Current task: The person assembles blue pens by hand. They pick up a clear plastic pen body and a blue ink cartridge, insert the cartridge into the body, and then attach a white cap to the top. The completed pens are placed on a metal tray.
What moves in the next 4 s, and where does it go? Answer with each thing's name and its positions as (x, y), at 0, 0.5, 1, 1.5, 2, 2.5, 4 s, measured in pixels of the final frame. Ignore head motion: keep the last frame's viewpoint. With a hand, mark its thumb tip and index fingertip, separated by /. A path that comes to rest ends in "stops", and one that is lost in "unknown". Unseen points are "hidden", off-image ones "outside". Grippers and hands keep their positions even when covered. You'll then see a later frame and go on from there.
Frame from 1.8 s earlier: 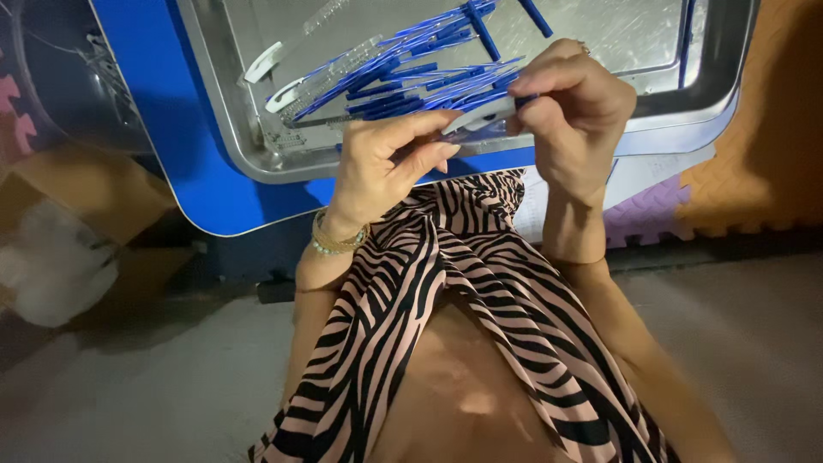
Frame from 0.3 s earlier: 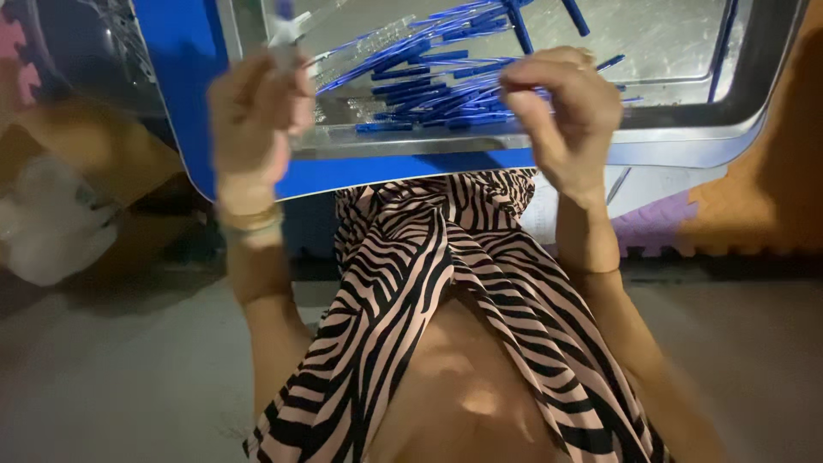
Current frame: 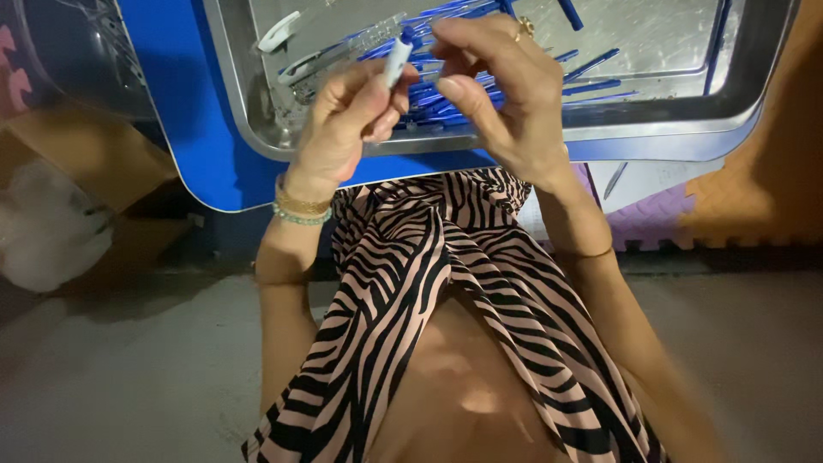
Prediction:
clear pen with white clip and blue plunger: (393, 71) (421, 86) (393, 76) (351, 69) (307, 61) (332, 79) outside
left hand: (381, 86)/(411, 80) (405, 95)/(423, 127) (372, 90)/(402, 92) outside/(33, 49) outside/(243, 35) (287, 8)/(325, 48) outside
right hand: (441, 83)/(438, 31) (447, 83)/(437, 44) (543, 44)/outside (549, 42)/(548, 25) (354, 121)/(350, 95) (355, 142)/(362, 105) (571, 41)/outside

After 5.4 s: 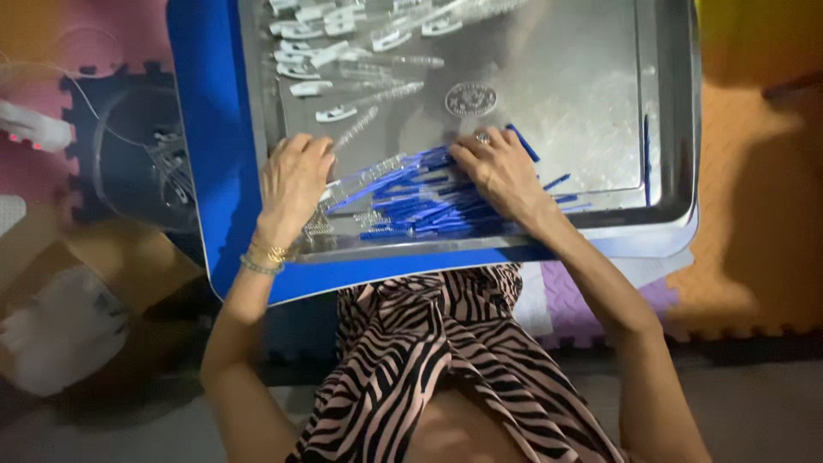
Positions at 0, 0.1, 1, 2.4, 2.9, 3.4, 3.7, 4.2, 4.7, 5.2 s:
clear pen body with white clip: (342, 138) (342, 138) (421, 187) (420, 200) (421, 201) (419, 203) (424, 201) (434, 228) (381, 177) (360, 162)
left hand: (330, 154)/(328, 144) (330, 155)/(328, 144) (405, 212)/(405, 196) (410, 239)/(411, 218) (411, 234)/(411, 215) (408, 234)/(409, 215) (413, 231)/(413, 209) (421, 239)/(415, 206) (343, 166)/(336, 134) (323, 152)/(320, 123)
right hand: (463, 161)/(451, 146) (457, 164)/(449, 148) (458, 215)/(455, 194) (471, 233)/(472, 212) (480, 227)/(482, 208) (486, 224)/(489, 203) (487, 223)/(494, 195) (496, 227)/(504, 220) (492, 200)/(490, 193) (496, 210)/(495, 190)

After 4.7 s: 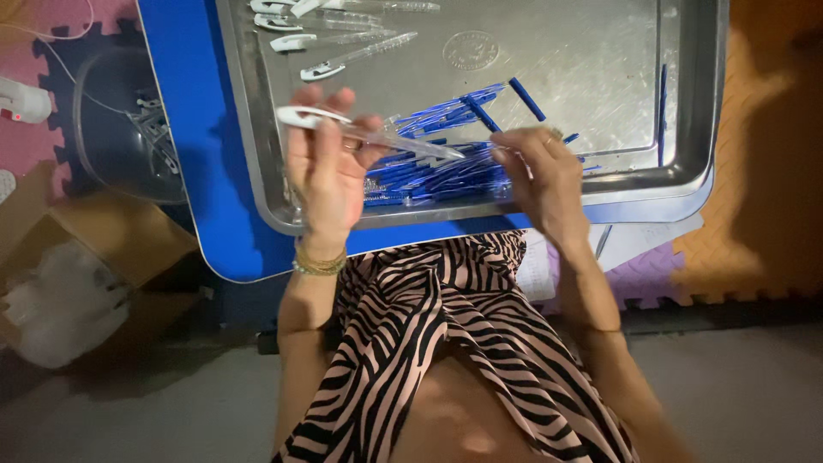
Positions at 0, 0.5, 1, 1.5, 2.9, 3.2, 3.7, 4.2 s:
clear pen body with white clip: (370, 134) (348, 118) (345, 108) (352, 97) (389, 99) (385, 97) (393, 91) (393, 100)
thin blue ink cartridge: hidden hidden hidden hidden hidden (518, 94) (515, 100) (476, 125)
blue plastic pen plunger: (526, 99) (526, 99) (526, 99) (526, 99) (547, 101) (554, 104) (569, 111) (589, 121)
blue plastic pen plunger: (482, 114) (482, 114) (482, 114) (482, 114) (535, 97) (531, 91) stops
left hand: (331, 124)/(321, 88) (309, 108)/(304, 76) (315, 95)/(299, 50) (326, 85)/(303, 38) (381, 90)/(373, 52) (384, 109)/(391, 70) (389, 95)/(401, 74) (470, 137)/(460, 133)
right hand: (494, 158)/(492, 151) (499, 170)/(498, 149) (559, 128)/(557, 115) (565, 120)/(565, 100) (543, 114)/(553, 100) (518, 135)/(535, 126) (535, 113)/(542, 110) (484, 121)/(501, 106)

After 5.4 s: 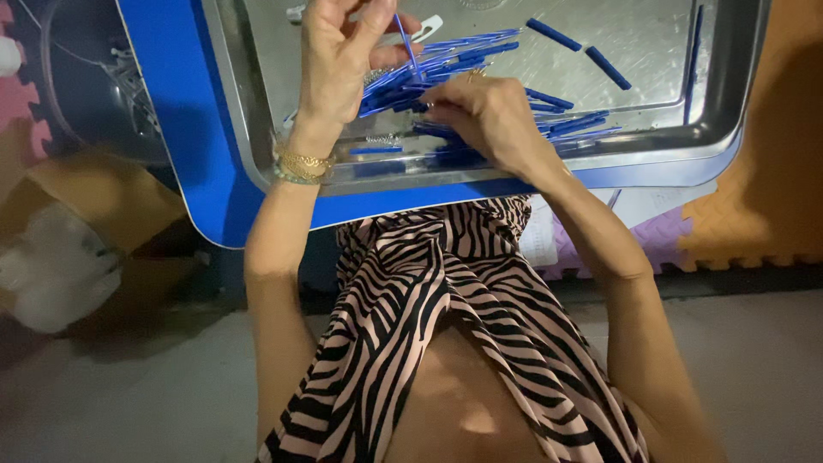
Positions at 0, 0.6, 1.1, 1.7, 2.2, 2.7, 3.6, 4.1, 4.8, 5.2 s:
clear pen body with white clip: (392, 45) (392, 45) (392, 45) (392, 45) (392, 45) (392, 45) (392, 45) (373, 56) (444, 59) (409, 56)
thin blue ink cartridge: (405, 39) (403, 31) (455, 44) (421, 34) (386, 10) (395, 14) (161, 16) (279, 21) (328, 12) (370, 15)
small metal spring: (428, 103) (428, 75) (486, 28) (522, 40) (492, 41) (473, 61) (249, 47) (317, 38) (353, 25) (390, 28)
left hand: (394, 9)/outside (374, 2)/outside (442, 59)/(448, 41) (426, 79)/(444, 56) (402, 23)/(406, 5) (420, 31)/(429, 12) (190, 18)/outside (259, 18)/outside (296, 10)/outside (337, 2)/outside
right hand: (425, 112)/(422, 98) (425, 93)/(426, 80) (489, 34)/(478, 26) (518, 48)/(509, 55) (488, 55)/(481, 55) (475, 70)/(477, 53) (572, 59)/(578, 41) (431, 31)/(425, 24) (466, 21)/(459, 8) (410, 66)/(402, 37)

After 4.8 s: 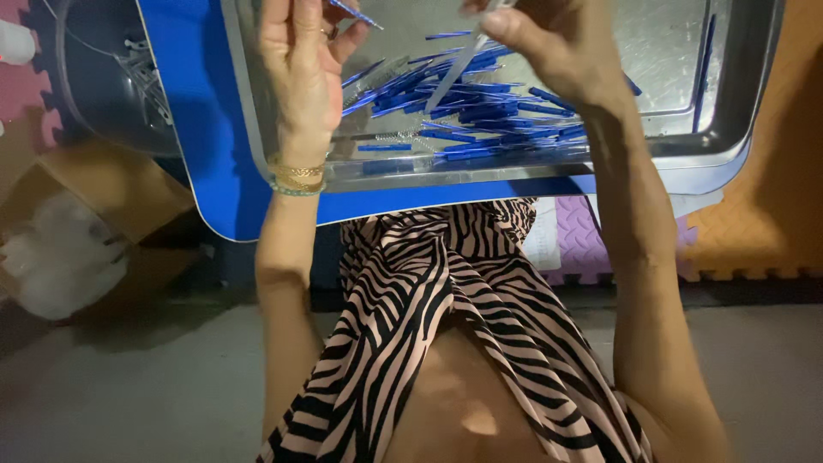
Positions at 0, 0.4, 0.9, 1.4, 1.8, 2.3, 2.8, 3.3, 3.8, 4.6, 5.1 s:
clear pen body with white clip: (465, 54) (428, 51) (454, 58) (444, 59) (456, 62) (494, 69) (500, 69) (508, 64) (498, 64) (517, 65) (525, 78)
thin blue ink cartridge: (345, 8) (387, 11) (448, 52) (428, 56) hidden hidden hidden hidden hidden hidden hidden
blue plastic pen plunger: (631, 85) (631, 85) (631, 85) (617, 55) (605, 31) (567, 34) (570, 19) (562, 20) (589, 23) (590, 27) (590, 51)
small metal spring: (369, 22) (407, 25) hidden hidden hidden hidden hidden hidden hidden hidden hidden
left hand: (314, 5)/outside outside (433, 43)/(435, 2) (441, 57)/(445, 11) (443, 59)/(459, 27) (472, 74)/(491, 44) (478, 76)/(502, 40) (483, 73)/(504, 43) (478, 72)/(502, 37) (503, 78)/(518, 42) (502, 93)/(515, 58)
right hand: (483, 21)/(476, 8) (424, 64)/(417, 35) (428, 50)/(438, 37) (599, 50)/(615, 3) (592, 56)/(604, 24) (564, 13)/(567, 5) (572, 5)/outside (571, 9)/(566, 7) (578, 17)/outside (563, 26)/(585, 11) (559, 50)/(589, 36)

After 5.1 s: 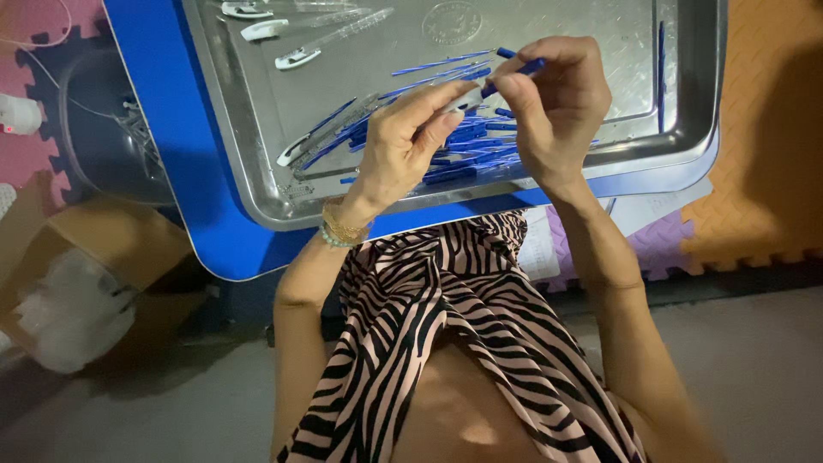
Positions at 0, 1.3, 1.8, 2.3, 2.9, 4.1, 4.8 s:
clear pen body with white clip: (450, 109) (458, 120) (455, 136) (453, 136) (438, 120) (452, 116) (425, 107)
thin blue ink cartridge: hidden hidden hidden hidden (437, 126) hidden (424, 112)
blue plastic pen plunger: (513, 77) (500, 88) (493, 83) (488, 77) (467, 41) (488, 68) (453, 31)
left hand: (458, 116)/(467, 83) (464, 122)/(479, 90) (463, 118)/(482, 92) (460, 121)/(484, 99) (435, 94)/(461, 79) (458, 100)/(483, 93) (426, 80)/(455, 70)
right hand: (501, 74)/(527, 58) (493, 97)/(504, 67) (491, 94)/(495, 62) (483, 93)/(498, 50) (490, 69)/(488, 28) (484, 60)/(490, 63) (471, 51)/(457, 35)

